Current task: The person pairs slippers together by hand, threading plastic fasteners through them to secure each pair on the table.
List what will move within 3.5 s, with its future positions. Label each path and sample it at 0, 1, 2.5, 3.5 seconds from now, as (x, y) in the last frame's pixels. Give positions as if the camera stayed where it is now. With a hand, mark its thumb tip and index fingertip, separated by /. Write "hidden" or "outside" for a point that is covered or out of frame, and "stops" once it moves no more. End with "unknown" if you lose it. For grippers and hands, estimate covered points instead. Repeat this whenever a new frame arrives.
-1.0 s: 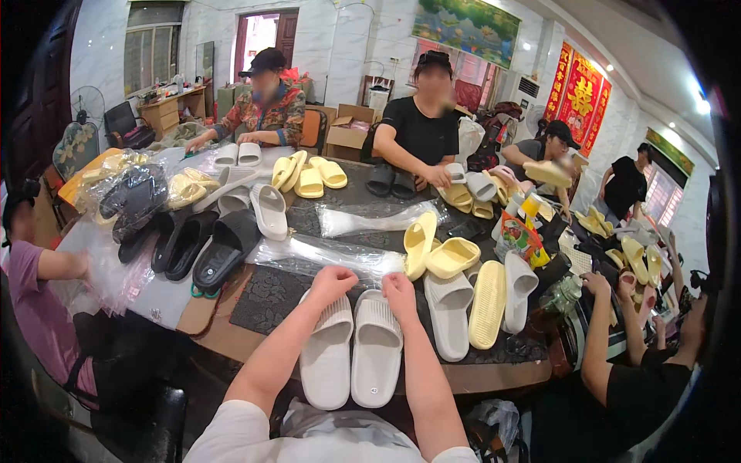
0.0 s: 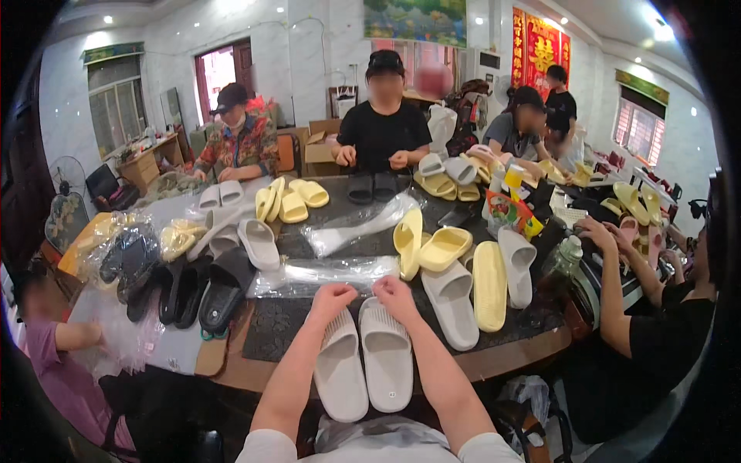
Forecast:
left hand: (354, 294)/(354, 294) (353, 292)/(352, 292) (324, 263)/(314, 253) (218, 269)/(206, 273)
right hand: (374, 288)/(376, 288) (376, 286)/(375, 286) (363, 359)/(374, 350) (368, 359)/(382, 355)

